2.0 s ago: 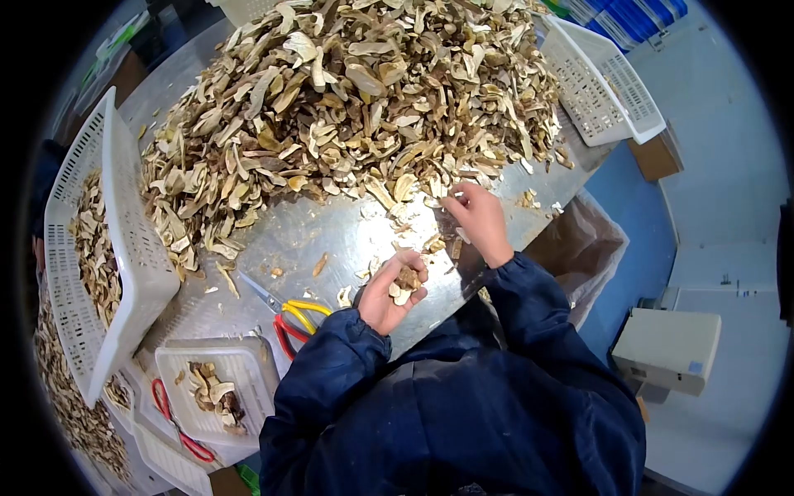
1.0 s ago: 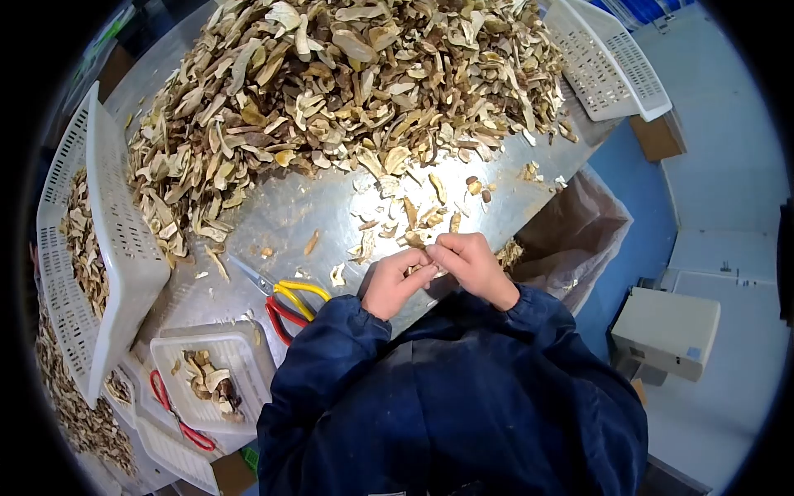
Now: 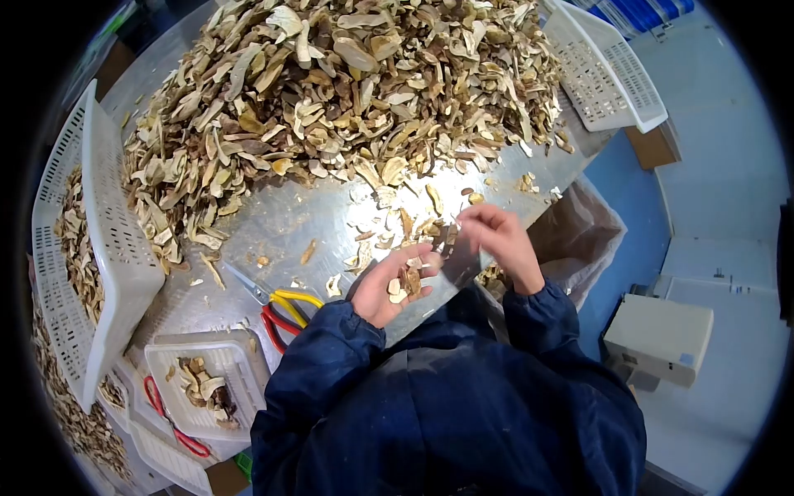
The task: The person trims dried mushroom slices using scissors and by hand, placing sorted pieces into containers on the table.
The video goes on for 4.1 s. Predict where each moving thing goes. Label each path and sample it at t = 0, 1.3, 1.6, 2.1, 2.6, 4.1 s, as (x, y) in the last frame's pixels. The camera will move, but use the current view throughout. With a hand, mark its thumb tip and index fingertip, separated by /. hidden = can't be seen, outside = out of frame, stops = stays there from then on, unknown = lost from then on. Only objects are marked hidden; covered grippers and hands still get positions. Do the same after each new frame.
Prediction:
handful of dried mushroom pieces: (406, 284) (397, 285) (395, 283) (387, 272) (413, 310) (420, 314)
left hand: (402, 252)/(426, 246) (400, 257)/(413, 258) (393, 253)/(413, 247) (398, 259)/(401, 248) (424, 282)/(431, 305) (435, 289)/(443, 302)
right hand: (468, 222)/(463, 223) (408, 184)/(408, 171) (403, 194)/(402, 185) (422, 255)/(414, 240) (397, 234)/(407, 226) (515, 230)/(523, 225)

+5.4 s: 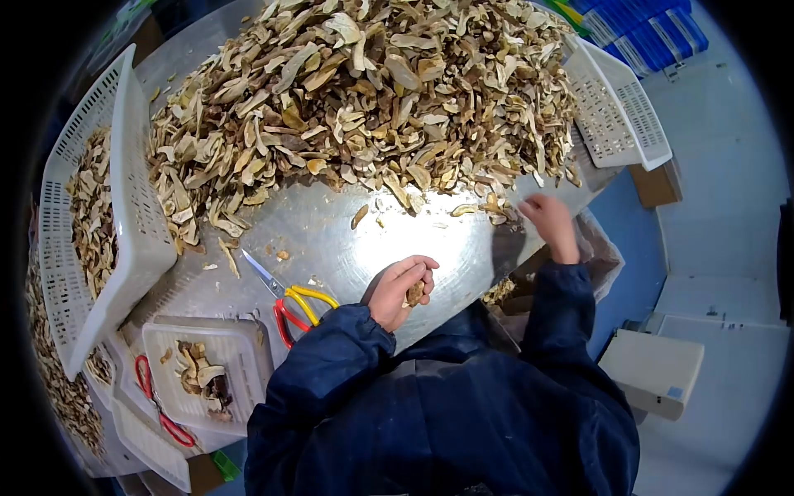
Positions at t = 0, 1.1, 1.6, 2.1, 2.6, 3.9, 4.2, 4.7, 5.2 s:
curved brown mushroom slice: (464, 210) (464, 210) (464, 210) (467, 216) (447, 230) stops
left hand: (422, 264)/(433, 268) (409, 257)/(424, 243) (442, 287)/(445, 289) (414, 260)/(409, 279) (409, 256)/(425, 249) (430, 279)/(436, 282) (422, 269)/(433, 263) stops
right hand: (521, 205)/(529, 208) (454, 233)/(455, 241) (437, 273)/(446, 282) (475, 200)/(477, 206) (498, 180)/(502, 180) (455, 238)/(448, 261) (485, 180)/(498, 189) (458, 194)/(466, 191) (466, 202)/(469, 208)

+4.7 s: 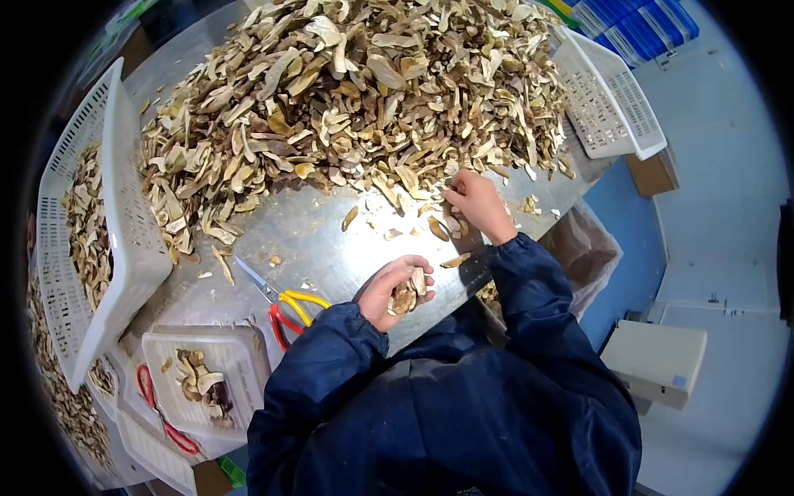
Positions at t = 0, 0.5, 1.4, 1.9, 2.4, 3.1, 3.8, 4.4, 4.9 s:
handful of dried mushroom pieces: (407, 293) (404, 294) (405, 296) (405, 296) (405, 295) (408, 292) (409, 286) (196, 426) (213, 401)
left hand: (410, 268)/(423, 264) (409, 268)/(420, 264) (411, 268)/(424, 264) (413, 268)/(422, 265) (412, 268)/(422, 264) (406, 261)/(428, 259) (398, 253)/(423, 252) (162, 426)/(173, 402) (206, 393)/(197, 394)
right hand: (448, 191)/(456, 188) (456, 199)/(460, 205) (479, 199)/(476, 202) (438, 203)/(439, 201) (445, 236)/(444, 226) (449, 239)/(438, 228) (451, 231)/(448, 226) (411, 288)/(404, 293) (415, 269)/(406, 276)

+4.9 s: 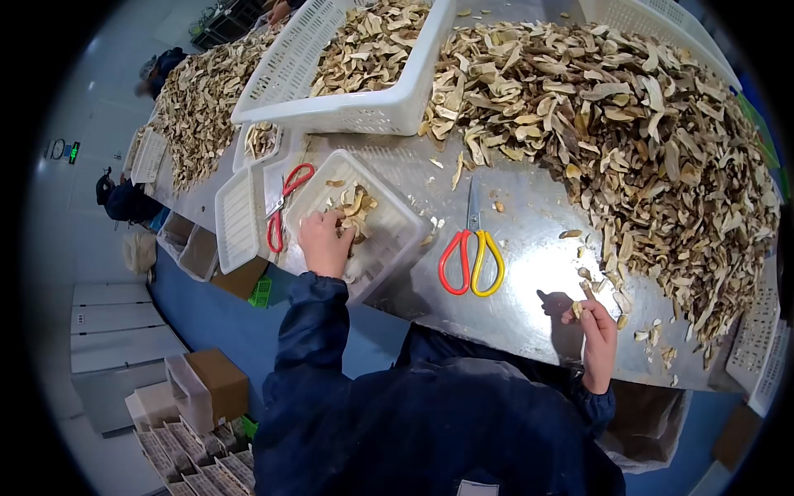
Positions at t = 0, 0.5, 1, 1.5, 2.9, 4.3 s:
long pale mushroom slice: hidden (341, 224) (550, 298) (601, 339) (579, 322) (580, 324)
left hand: (349, 228)/(342, 221) (342, 228)/(339, 227) (534, 300)/(537, 293) (591, 335)/(594, 330) (579, 317)/(581, 317) (575, 327)/(587, 318)
right hand: (584, 309)/(574, 308) (583, 308)/(573, 307) (558, 316)/(559, 320) (604, 343)/(603, 350) (587, 332)/(575, 322) (584, 331)/(581, 329)

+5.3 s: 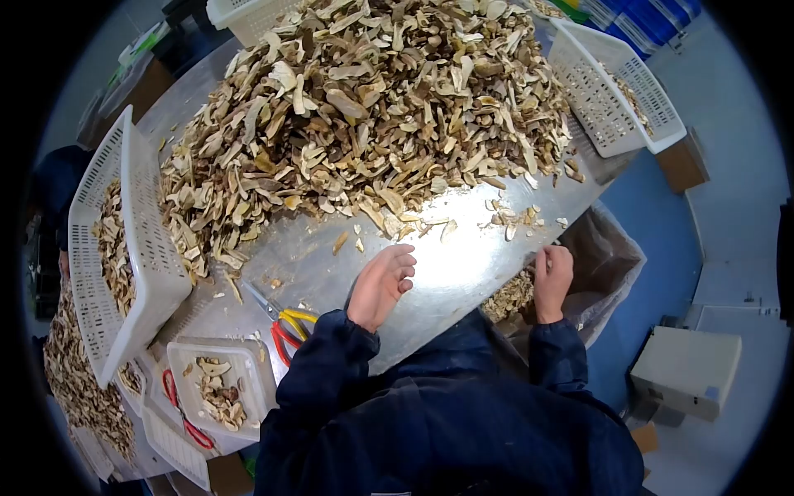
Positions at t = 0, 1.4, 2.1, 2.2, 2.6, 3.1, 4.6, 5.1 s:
left hand: (391, 252)/(410, 248) (406, 269)/(407, 283) (395, 265)/(401, 267) (394, 262)/(400, 265) (384, 254)/(403, 264) (386, 259)/(401, 266) (397, 264)/(410, 274) (390, 256)/(411, 263)
right hand: (541, 253)/(543, 253) (409, 254)/(409, 277) (431, 212)/(438, 214) (433, 221)/(437, 227) (418, 215)/(428, 213) (403, 215)/(407, 201) (410, 221)/(410, 210) (414, 242)/(417, 240)

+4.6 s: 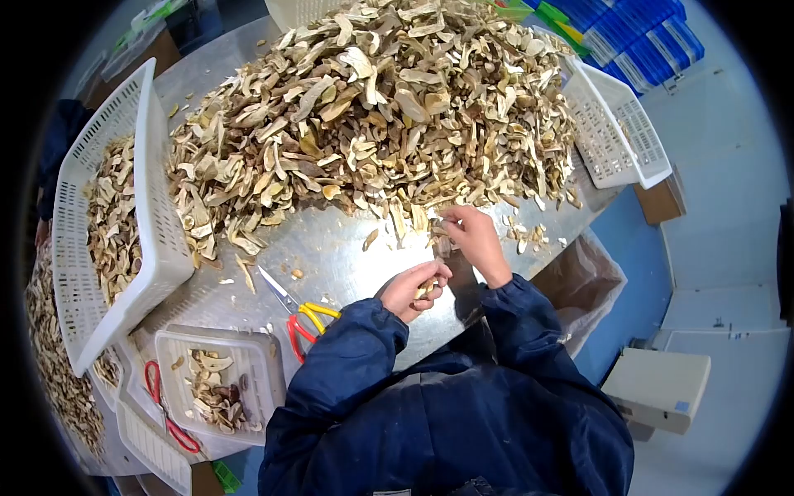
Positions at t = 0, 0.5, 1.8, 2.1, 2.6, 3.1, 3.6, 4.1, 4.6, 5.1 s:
left hand: (434, 264)/(446, 275) (429, 256)/(448, 265) (431, 258)/(449, 255) (432, 261)/(438, 272) (430, 261)/(443, 266) (429, 258)/(438, 266) (421, 251)/(448, 251) (429, 262)/(445, 258) (418, 253)/(436, 247) (419, 252)/(442, 248)
right hand: (447, 226)/(446, 216) (452, 245)/(453, 244) (467, 252)/(468, 258) (495, 199)/(502, 199) (465, 217)/(464, 210) (503, 190)/(506, 171) (473, 244)/(468, 237) (464, 216)/(466, 210) (451, 227)/(453, 218) (442, 230)/(439, 223)

